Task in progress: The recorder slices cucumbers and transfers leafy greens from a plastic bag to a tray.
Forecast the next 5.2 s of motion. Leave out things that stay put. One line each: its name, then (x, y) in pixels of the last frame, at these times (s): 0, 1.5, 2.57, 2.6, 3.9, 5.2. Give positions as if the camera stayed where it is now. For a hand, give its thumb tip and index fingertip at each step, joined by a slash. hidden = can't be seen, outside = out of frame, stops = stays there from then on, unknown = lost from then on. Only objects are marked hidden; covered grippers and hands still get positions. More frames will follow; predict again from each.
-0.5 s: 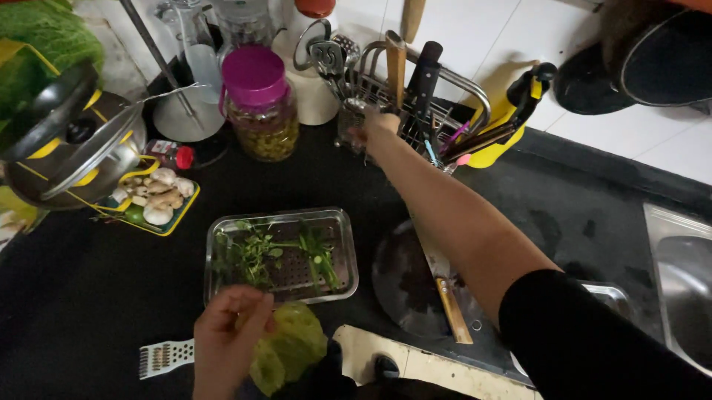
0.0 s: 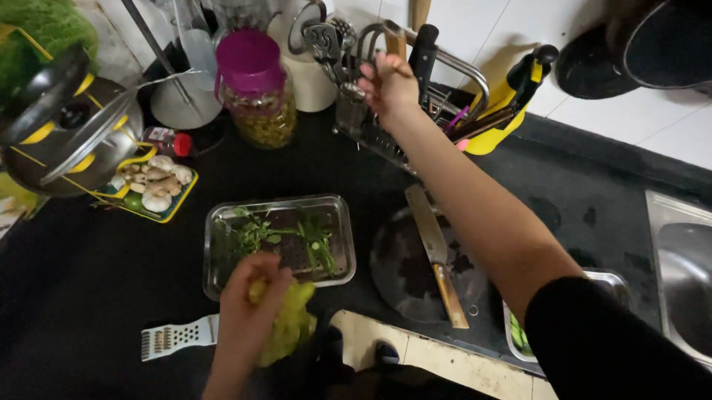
metal tongs: (369, 76) (347, 221) (346, 226) (345, 227) (369, 210) (314, 209)
wooden-handled kitchen knife: (435, 253) (543, 114) hidden hidden hidden hidden
round dark cutting board: (425, 267) (425, 267) (425, 267) (425, 267) (507, 223) (439, 78)
left hand: (285, 279)/(280, 265) (379, 235)/(384, 244) (377, 229)/(383, 245) (377, 226)/(381, 242) (399, 219)/(399, 229) (360, 232)/(365, 232)
right hand: (384, 58)/(384, 64) (614, 151)/(597, 118) (475, 198)/(479, 183) (469, 215)/(476, 200) (524, 206)/(546, 213) (435, 41)/(439, 33)

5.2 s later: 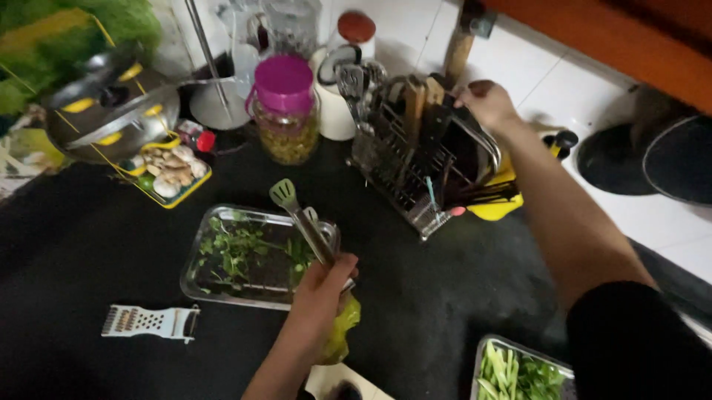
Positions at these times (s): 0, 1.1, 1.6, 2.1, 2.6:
metal tongs: (309, 231) (385, 241) outside outside outside
round dark cutting board: (458, 136) (461, 114) hidden hidden hidden
steel tray of sliced cucumber and greens: (523, 376) (523, 376) (523, 376) (517, 365) (546, 383)
left hand: (346, 263)/(353, 264) (406, 283)/(405, 291) outside (475, 380)/(463, 364) (500, 383)/(494, 375)
right hand: (462, 101)/(468, 94) (492, 178)/(499, 172) outside outside outside

